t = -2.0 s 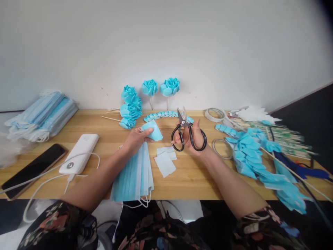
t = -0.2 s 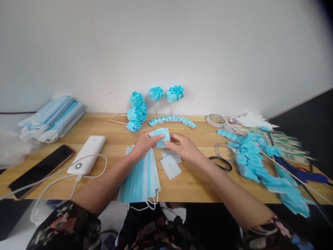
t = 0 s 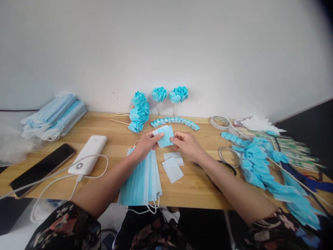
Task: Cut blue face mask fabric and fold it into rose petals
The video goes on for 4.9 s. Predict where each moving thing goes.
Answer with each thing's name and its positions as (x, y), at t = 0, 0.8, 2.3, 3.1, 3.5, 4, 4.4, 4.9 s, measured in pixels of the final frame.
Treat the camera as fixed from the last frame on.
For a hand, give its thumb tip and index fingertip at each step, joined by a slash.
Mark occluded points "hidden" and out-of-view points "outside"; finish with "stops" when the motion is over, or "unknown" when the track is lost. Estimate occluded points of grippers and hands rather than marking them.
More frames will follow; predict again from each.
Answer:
blue mask fabric square: (164, 136) (186, 125) (170, 134) (165, 138) stops
white mask fabric square: hidden (166, 140) (169, 167) stops
left hand: (165, 134)/(161, 140) (164, 133)/(164, 140) (167, 137)/(163, 142) (164, 134)/(165, 126) (163, 134)/(162, 124) (166, 135)/(166, 125) (169, 139)/(166, 124) (171, 143)/(167, 123)
right hand: (169, 138)/(175, 143) (189, 128)/(190, 131) (178, 138)/(177, 138) (175, 143)/(170, 142) (179, 140)/(173, 136) (175, 141)/(173, 141) (176, 141)/(175, 142) (175, 141)/(175, 139)

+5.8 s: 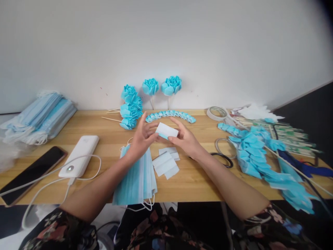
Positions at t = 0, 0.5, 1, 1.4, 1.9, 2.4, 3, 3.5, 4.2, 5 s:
blue mask fabric square: (166, 131) (166, 134) (166, 135) (158, 132) (158, 132) (160, 135) (161, 135) (161, 134) (161, 136) (165, 133)
left hand: (160, 133)/(147, 111) (163, 135)/(161, 143) (160, 131)/(165, 139) (160, 133)/(162, 135) (159, 132)/(163, 133) (162, 136)/(166, 137) (163, 136)/(166, 138) (165, 139)/(166, 129) (163, 140)/(164, 127) (164, 136)/(162, 141)
right hand: (168, 137)/(170, 117) (166, 138)/(166, 122) (170, 135)/(168, 123) (174, 133)/(170, 124) (171, 136)/(167, 130) (169, 136)/(169, 137) (170, 136)/(172, 138) (169, 137)/(168, 125) (167, 138)/(166, 125) (166, 139)/(165, 137)

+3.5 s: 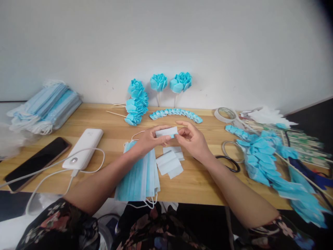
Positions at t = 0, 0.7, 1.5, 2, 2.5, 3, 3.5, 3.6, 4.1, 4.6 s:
blue mask fabric square: (167, 133) (167, 134) (171, 132) (170, 133) (171, 134) (171, 134) (171, 134) (169, 132) (162, 135) (161, 137)
thin white tape roll: (233, 152) (233, 152) (233, 152) (233, 152) (233, 152) (233, 152) (233, 152) (233, 152) (229, 147) (198, 138)
left hand: (172, 137)/(172, 128) (169, 138)/(170, 125) (170, 135)/(167, 139) (169, 134)/(162, 141) (169, 134)/(164, 140) (169, 134)/(166, 139) (169, 133)/(167, 135) (167, 130)/(165, 133) (163, 128)/(161, 132) (164, 130)/(161, 133)
right hand: (175, 135)/(175, 123) (173, 137)/(172, 124) (172, 138)/(170, 136) (170, 142)/(170, 141) (170, 143)/(168, 140) (170, 143)/(168, 135) (171, 142)/(167, 131) (174, 140)/(168, 131) (221, 147)/(222, 142) (206, 145)/(199, 146)

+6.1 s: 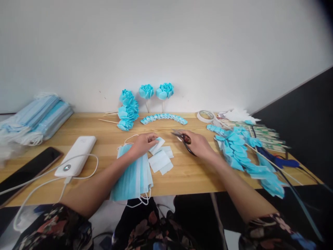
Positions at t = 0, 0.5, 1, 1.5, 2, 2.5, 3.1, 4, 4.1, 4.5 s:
black-handled scissors: (184, 140) (180, 127) (177, 130) (182, 128) (179, 132) (183, 130) (180, 131) (181, 130) (181, 129) (179, 134)
thin white tape roll: (181, 137) (165, 136) (165, 133) (166, 136) (164, 138) (163, 135) (164, 138) (161, 134) (162, 134) (164, 137)
left hand: (158, 142)/(159, 140) (154, 130)/(161, 136) (154, 133)/(157, 136) (155, 136)/(159, 143) (158, 140)/(160, 142) (151, 134)/(153, 140) (154, 137)/(155, 142) (150, 132)/(150, 138) (151, 133)/(151, 139) (159, 140)/(161, 144)
right hand: (184, 141)/(179, 135) (175, 131)/(170, 123) (175, 129)/(170, 126) (177, 132)/(171, 124) (168, 139)/(168, 129) (176, 133)/(171, 125) (174, 136)/(170, 127) (174, 133)/(170, 125) (174, 133)/(170, 125) (170, 138)/(169, 128)

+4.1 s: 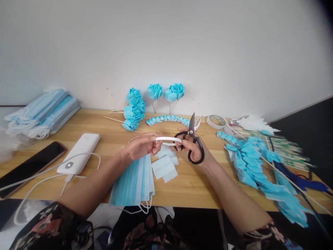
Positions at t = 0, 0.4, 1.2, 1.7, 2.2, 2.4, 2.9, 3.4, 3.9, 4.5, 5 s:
black-handled scissors: (191, 139) (189, 143) (188, 143) (191, 142) (180, 154) (179, 155) (179, 155) (179, 155) (180, 151) (175, 160) (181, 151)
thin white tape roll: (169, 140) (170, 143) (169, 144) (158, 128) (162, 130) (165, 132) (165, 133) (166, 135) (168, 133) (165, 129) (164, 127)
left hand: (157, 138)/(156, 145) (165, 146)/(167, 150) (167, 149)/(165, 152) (155, 130)/(159, 136) (158, 136)/(162, 139) (160, 141)/(163, 142) (163, 147)/(163, 145) (163, 149)/(165, 147) (164, 147)/(167, 146) (160, 133)/(161, 138) (156, 130)/(158, 140)
right hand: (182, 140)/(178, 130) (177, 144)/(176, 134) (173, 146)/(175, 134) (185, 140)/(173, 135) (175, 152)/(167, 162) (174, 154)/(162, 158) (179, 156)/(162, 157) (178, 155)/(162, 159) (175, 151)/(170, 164) (169, 166)/(160, 162) (176, 151)/(165, 155)

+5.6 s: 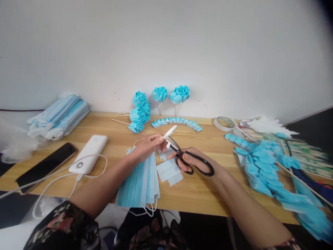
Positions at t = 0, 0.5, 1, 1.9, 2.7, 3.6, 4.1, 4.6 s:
black-handled scissors: (187, 156) (187, 157) (187, 158) (181, 165) (187, 158) (187, 159) (191, 152) (184, 166)
thin white tape roll: (170, 132) (170, 134) (172, 135) (169, 130) (172, 138) (176, 141) (179, 137) (176, 138)
left hand: (163, 138)/(165, 146) (166, 143)/(165, 146) (165, 145)/(168, 149) (165, 135)/(165, 140) (169, 145)/(172, 150) (172, 149)/(171, 152) (172, 145)/(172, 152) (171, 142)/(168, 146)
right hand: (183, 155)/(176, 166) (183, 157)/(175, 167) (182, 158)/(170, 163) (180, 178)/(164, 168) (184, 159)/(167, 159) (182, 158)/(169, 162) (186, 148)/(173, 157) (179, 168)/(166, 171)

